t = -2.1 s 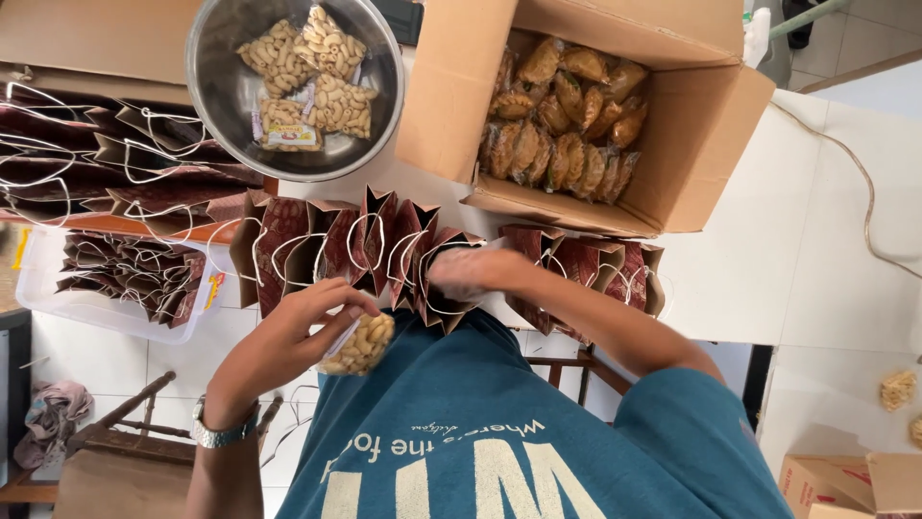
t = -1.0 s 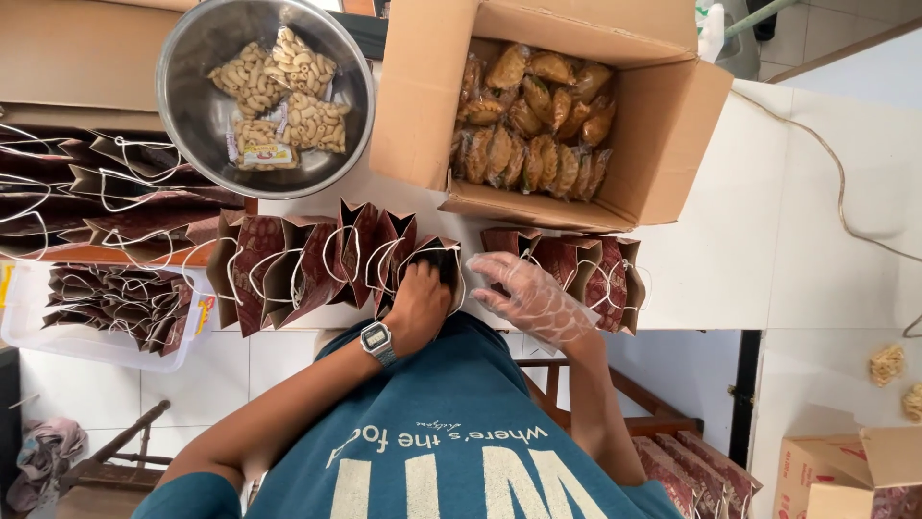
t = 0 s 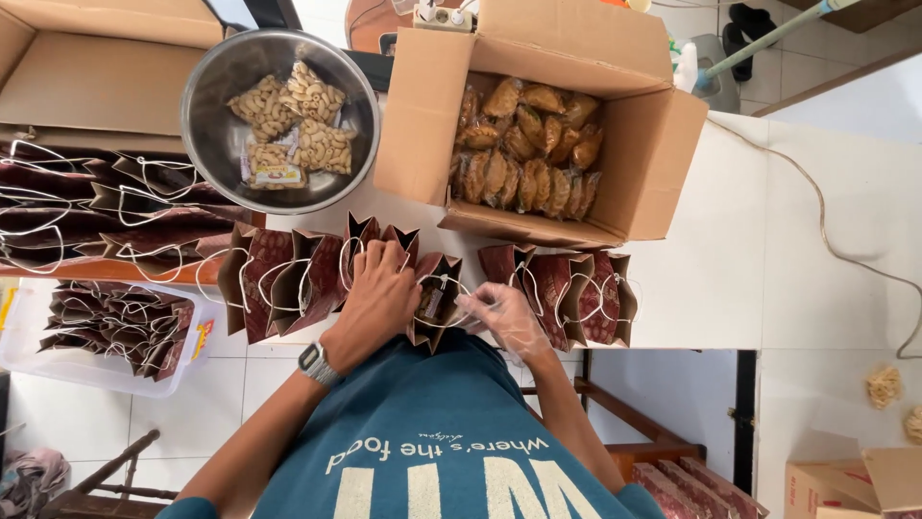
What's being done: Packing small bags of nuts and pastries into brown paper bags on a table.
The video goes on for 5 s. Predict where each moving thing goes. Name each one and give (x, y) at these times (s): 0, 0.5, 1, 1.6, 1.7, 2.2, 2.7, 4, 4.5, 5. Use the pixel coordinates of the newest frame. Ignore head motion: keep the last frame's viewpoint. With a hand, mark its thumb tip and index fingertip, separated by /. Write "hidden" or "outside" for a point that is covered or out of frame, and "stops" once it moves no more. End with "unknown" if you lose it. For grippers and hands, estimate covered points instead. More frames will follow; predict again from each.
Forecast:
maroon patterned paper bag: (435, 300) (439, 299) (421, 309) (419, 312) (416, 315) (409, 315) (407, 315) (422, 303) stops
left hand: (418, 294)/(402, 295) (441, 312)/(428, 317) (374, 290)/(379, 267) (360, 307)/(357, 287) (366, 307)/(362, 287) (382, 324)/(384, 310) (366, 322)/(370, 307) (358, 293)/(353, 291) (369, 282)/(365, 268) (385, 308)/(393, 284)
right hand: (455, 299)/(463, 309) (456, 290)/(451, 295) (433, 281)/(427, 260) (408, 294)/(403, 281) (403, 297)/(396, 285) (371, 324)/(364, 319) (406, 326)/(403, 320) (419, 293)/(405, 271) (407, 302)/(394, 281) (417, 309)/(405, 289)

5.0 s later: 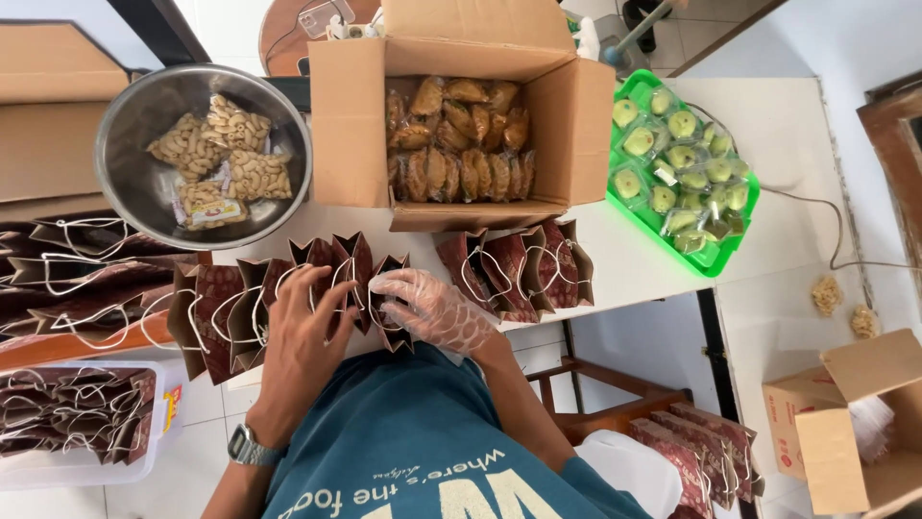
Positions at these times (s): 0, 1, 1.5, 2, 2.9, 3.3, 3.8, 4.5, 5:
green cake in clear wrapper: (627, 183) (627, 183) (627, 183) (644, 168) (596, 236) (591, 243) (599, 245) (596, 249) (581, 258)
left hand: (350, 311)/(353, 286) (397, 324)/(400, 310) (566, 290)/(576, 279) (559, 274)/(557, 268) (547, 280)/(552, 267) (550, 268)/(554, 263) (553, 268)/(556, 263) (547, 275)/(553, 265) (549, 268)/(551, 268)
right hand: (383, 306)/(367, 288) (687, 201)/(661, 200) (620, 175)/(642, 173) (623, 177)/(640, 164) (573, 252)/(579, 240) (580, 264)/(587, 255) (583, 263)/(593, 255) (579, 265)/(591, 262) (577, 276)/(583, 270)

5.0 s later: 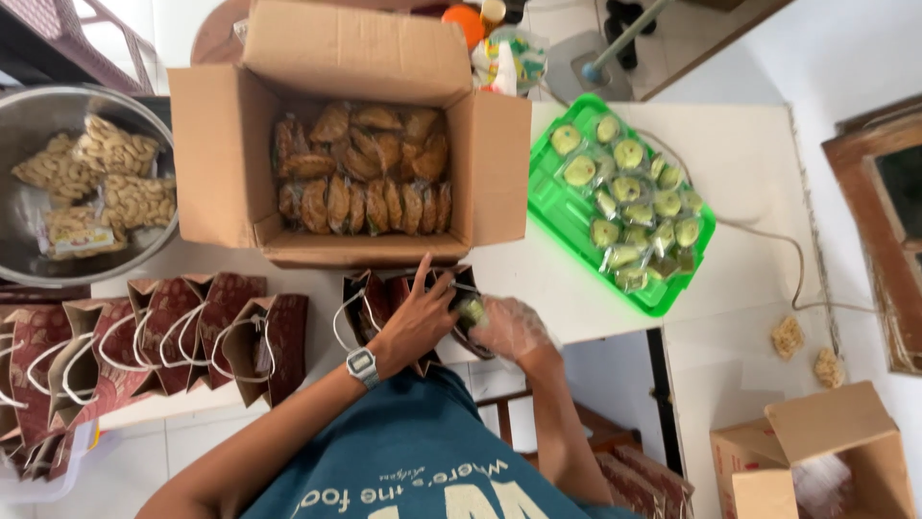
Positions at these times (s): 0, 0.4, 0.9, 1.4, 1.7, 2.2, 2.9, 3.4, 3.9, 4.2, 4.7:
left hand: (444, 315)/(446, 316) (439, 317)/(441, 319) (442, 317)/(439, 325) (441, 314)/(443, 322) (438, 315)/(442, 322) (442, 317)/(443, 323) (441, 316)/(444, 319) (441, 314)/(444, 320) (450, 312)/(445, 306) (429, 321)/(438, 315) (395, 344)/(358, 333)
right hand: (468, 328)/(483, 319) (475, 315)/(484, 301) (457, 320)/(474, 314) (456, 317)/(483, 315) (468, 307)/(479, 310) (476, 294)/(483, 305) (455, 317)/(473, 312) (473, 300)/(480, 295) (479, 315)/(486, 313) (460, 315)/(468, 303) (483, 297)/(498, 280)

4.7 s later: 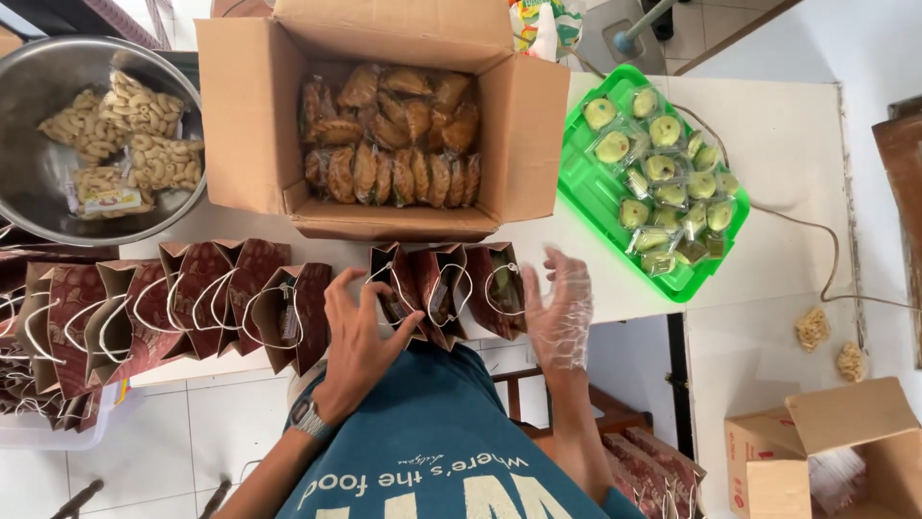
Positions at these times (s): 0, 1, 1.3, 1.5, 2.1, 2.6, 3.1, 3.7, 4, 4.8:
green cake in clear wrapper: (612, 147) (612, 147) (612, 149) (623, 145) (535, 250) (454, 298) (433, 288) (439, 281) (435, 286) (436, 293)
left hand: (423, 315)/(386, 303) (406, 298)/(393, 297) (416, 285)/(397, 274) (415, 283)/(396, 275) (408, 278)/(392, 284) (401, 286)/(388, 290) (405, 289)/(393, 293) stops
right hand: (514, 271)/(530, 255) (567, 192)/(563, 187) (608, 136)/(640, 148) (598, 145)/(630, 156) (541, 232)/(534, 207) (458, 266)/(463, 264) (444, 267)/(454, 257) (431, 281)/(443, 264) (429, 273)/(445, 261) (438, 315)/(454, 272)

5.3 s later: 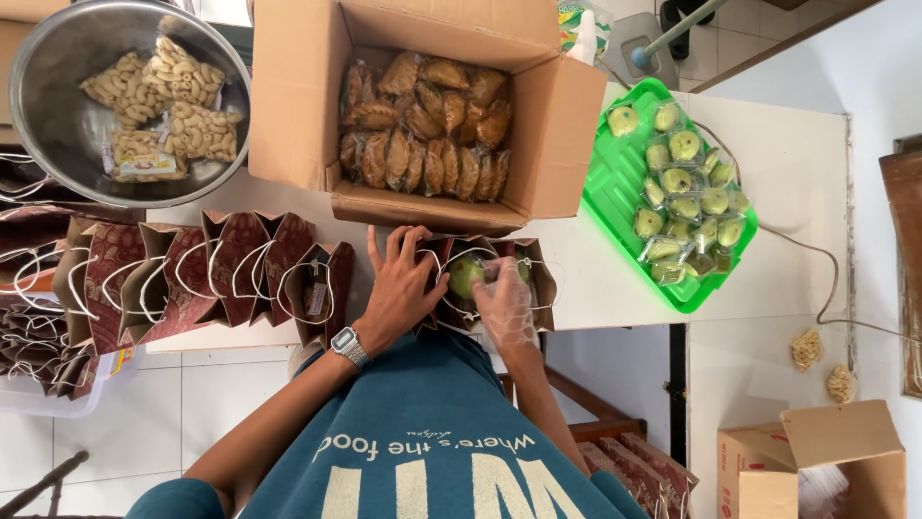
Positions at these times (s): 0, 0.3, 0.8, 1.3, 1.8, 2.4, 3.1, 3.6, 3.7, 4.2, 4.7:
green cake in clear wrapper: (653, 192) (653, 192) (653, 192) (653, 192) (653, 192) (653, 192) (653, 186) (617, 224) (551, 250) (418, 286) (400, 272)
left hand: (444, 272)/(426, 276) (445, 275)/(428, 276) (445, 274)/(430, 274) (419, 277)/(403, 275) (386, 297)/(386, 246) (377, 292)/(377, 255) (384, 269)/(378, 250) (391, 279)/(384, 242) (389, 285)/(380, 251) (379, 289)/(371, 277) (378, 290)/(372, 281)
right hand: (473, 281)/(484, 270) (457, 287)/(469, 291) (449, 303)/(459, 301) (514, 261)/(517, 264) (428, 283)/(436, 237) (460, 277)/(452, 260) (647, 192)/(661, 183) (597, 225)/(614, 213) (555, 256)/(568, 242) (405, 302)/(427, 281) (398, 300)/(399, 262)

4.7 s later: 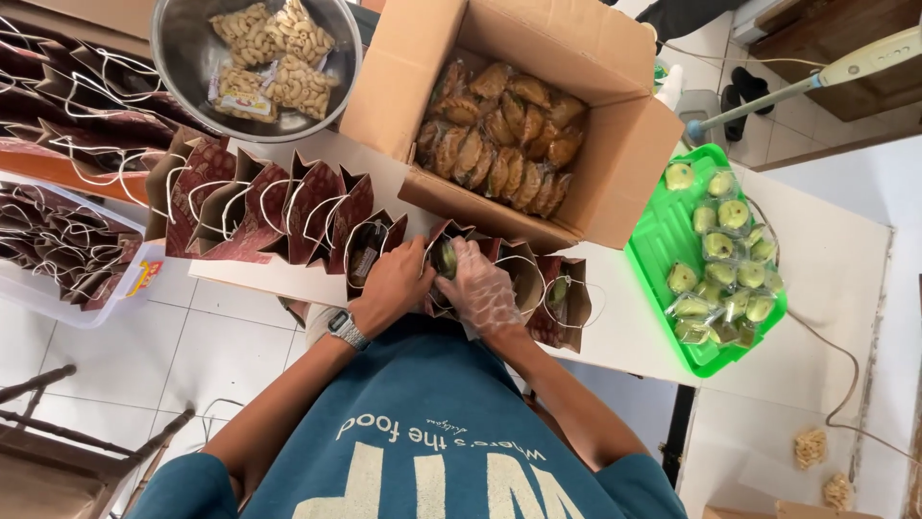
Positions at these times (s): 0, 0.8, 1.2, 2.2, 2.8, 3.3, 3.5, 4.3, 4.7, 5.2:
green plastic tray: (703, 259) (703, 259) (703, 259) (703, 259) (703, 259) (696, 258) (679, 264) (653, 267) stops
green cake in clear wrapper: hidden hidden hidden hidden hidden hidden hidden (688, 270) (698, 248) (395, 253)
left hand: (426, 269)/(422, 259) (420, 276)/(414, 269) (421, 270)/(417, 262) (435, 263)/(413, 267) (420, 232)/(402, 252) (418, 238)/(394, 261) (421, 246)/(396, 265) (338, 220)/(327, 222) (366, 263)/(347, 249) (338, 263)/(338, 254)
right hand: (441, 284)/(454, 247) (507, 261)/(510, 256) (443, 274)/(442, 262) (692, 244)/(691, 250) (642, 234)/(654, 252) (612, 274)/(640, 287) (586, 258)/(601, 261) (677, 257)/(689, 267) (705, 267)/(703, 256) (388, 240)/(402, 227)

